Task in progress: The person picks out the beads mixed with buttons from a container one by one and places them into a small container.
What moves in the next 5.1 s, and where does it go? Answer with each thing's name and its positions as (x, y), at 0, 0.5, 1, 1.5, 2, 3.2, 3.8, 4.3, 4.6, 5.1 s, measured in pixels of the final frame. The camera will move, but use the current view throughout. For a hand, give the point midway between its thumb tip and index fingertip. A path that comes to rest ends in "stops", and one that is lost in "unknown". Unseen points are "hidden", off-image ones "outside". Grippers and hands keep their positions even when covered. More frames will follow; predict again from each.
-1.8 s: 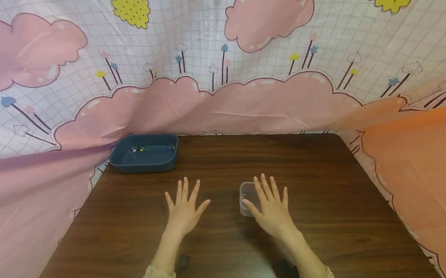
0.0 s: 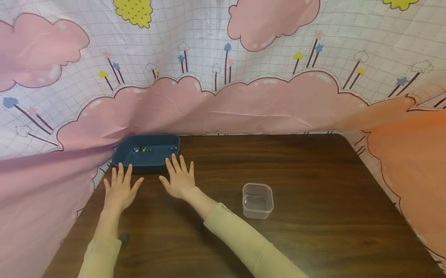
blue plastic tray: (147, 153) (147, 153) (147, 153) (148, 153) hidden hidden hidden (171, 180) (173, 184) (179, 188)

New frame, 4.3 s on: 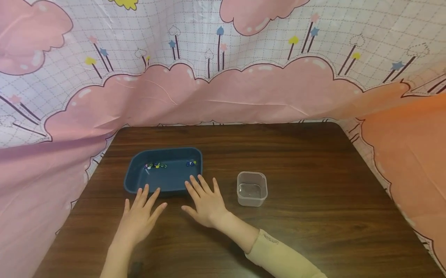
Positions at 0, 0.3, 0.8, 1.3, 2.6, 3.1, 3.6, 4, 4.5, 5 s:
blue plastic tray: (164, 171) (167, 174) (173, 179) (177, 183) (189, 193) stops
left hand: (167, 196) (171, 200) (177, 206) (182, 212) (195, 225) (195, 226) (192, 224) (185, 218) (175, 191) (178, 182)

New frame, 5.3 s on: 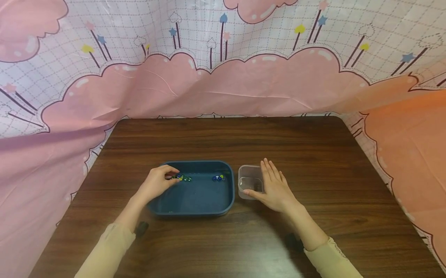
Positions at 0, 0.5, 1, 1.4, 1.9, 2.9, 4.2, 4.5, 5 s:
green glass bead: (186, 179) (186, 179) (186, 179) (191, 175) (193, 172) (222, 166) (247, 166) (251, 165) hidden
left hand: (183, 176) (191, 177) (193, 179) (192, 178) (193, 176) (212, 171) (250, 166) (254, 165) (252, 163)

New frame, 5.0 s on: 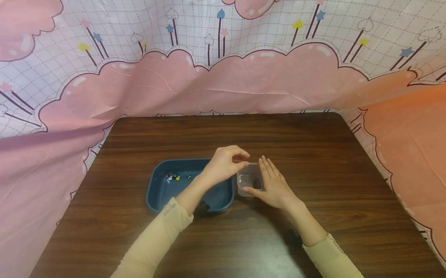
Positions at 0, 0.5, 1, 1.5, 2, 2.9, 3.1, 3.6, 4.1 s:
left hand: (251, 160) (249, 159) (241, 158) (233, 158) (223, 159) (204, 161) (200, 161) (191, 165) (187, 170)

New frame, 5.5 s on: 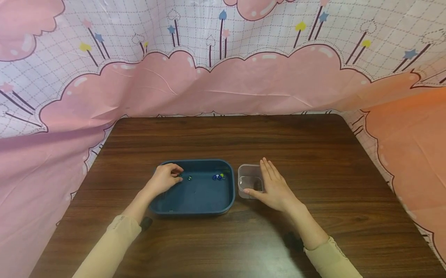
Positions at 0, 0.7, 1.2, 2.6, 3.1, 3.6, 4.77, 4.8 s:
green glass bead: hidden (183, 177) (183, 176) (190, 175) (204, 172) (222, 167) (246, 160) (246, 160)
left hand: (187, 174) (188, 177) (188, 176) (195, 176) (210, 173) (227, 169) (251, 162) (251, 162)

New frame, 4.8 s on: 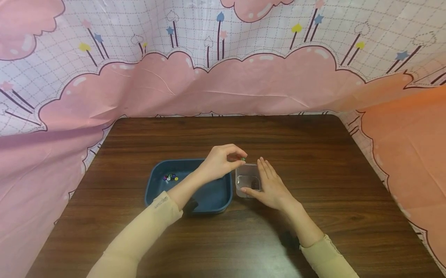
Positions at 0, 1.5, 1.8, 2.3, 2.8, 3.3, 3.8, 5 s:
green glass bead: (243, 159) (240, 178) (240, 178) (240, 178) hidden hidden hidden hidden
left hand: (248, 161) (249, 161) (247, 162) (239, 162) (234, 161) (220, 159) (208, 159) (182, 168)

